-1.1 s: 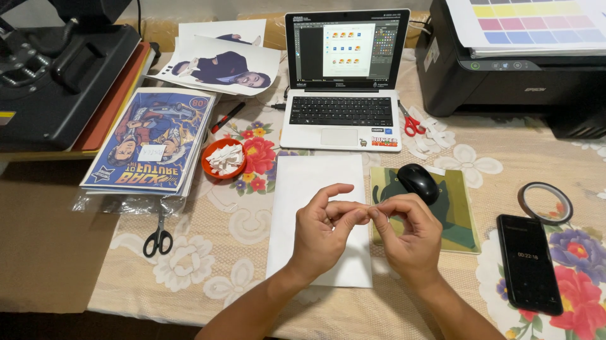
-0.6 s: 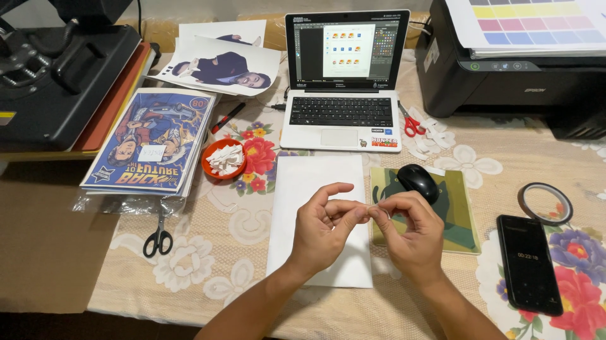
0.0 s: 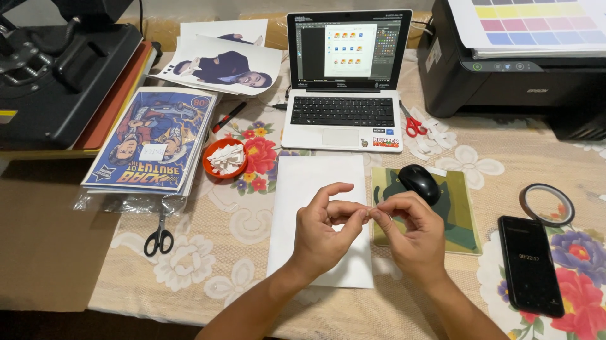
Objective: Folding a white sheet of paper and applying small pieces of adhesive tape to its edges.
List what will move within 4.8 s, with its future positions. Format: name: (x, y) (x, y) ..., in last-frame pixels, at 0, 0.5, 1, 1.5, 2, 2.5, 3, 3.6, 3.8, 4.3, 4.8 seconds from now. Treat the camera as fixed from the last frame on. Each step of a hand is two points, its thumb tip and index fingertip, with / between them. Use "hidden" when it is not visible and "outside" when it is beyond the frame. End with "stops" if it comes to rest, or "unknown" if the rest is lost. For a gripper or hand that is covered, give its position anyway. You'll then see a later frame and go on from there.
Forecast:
small white piece of adhesive tape: (370, 211) (369, 212) (368, 211) (368, 211) (370, 211) (378, 214) (380, 218) (370, 216) (370, 213) (370, 220) (370, 216)
left hand: (365, 214)/(354, 190) (365, 215)/(352, 191) (363, 213)/(350, 191) (363, 212)/(349, 191) (362, 214)/(352, 184) (372, 219)/(354, 185) (370, 221)/(357, 188) (359, 212)/(347, 189) (356, 208)/(341, 187) (364, 215)/(347, 195) (379, 235)/(368, 211)
right hand: (373, 213)/(379, 211) (372, 215)/(376, 213) (372, 212)/(377, 214) (370, 212)/(377, 214) (372, 212)/(380, 210) (373, 215)/(390, 196) (375, 220)/(391, 200) (382, 217)/(387, 198) (384, 215)/(386, 191) (370, 222)/(387, 199) (379, 215)/(402, 182)

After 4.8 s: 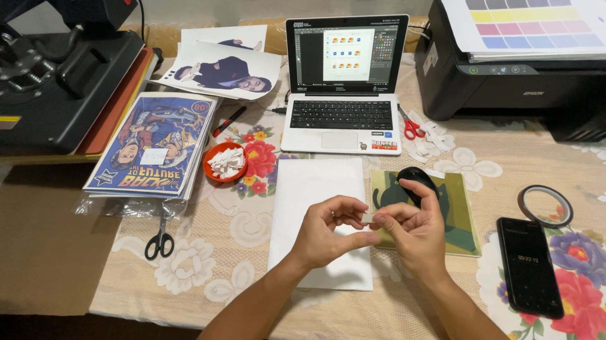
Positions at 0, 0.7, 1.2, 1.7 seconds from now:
small white piece of adhesive tape: (368, 217) (369, 223) (373, 220) (383, 199)
left hand: (377, 237)/(366, 213) (362, 215)/(362, 220) (365, 218)/(365, 222) (257, 156)/(253, 150)
right hand: (377, 217)/(400, 184) (379, 216)/(393, 188) (376, 222)/(389, 187) (395, 203)/(408, 181)

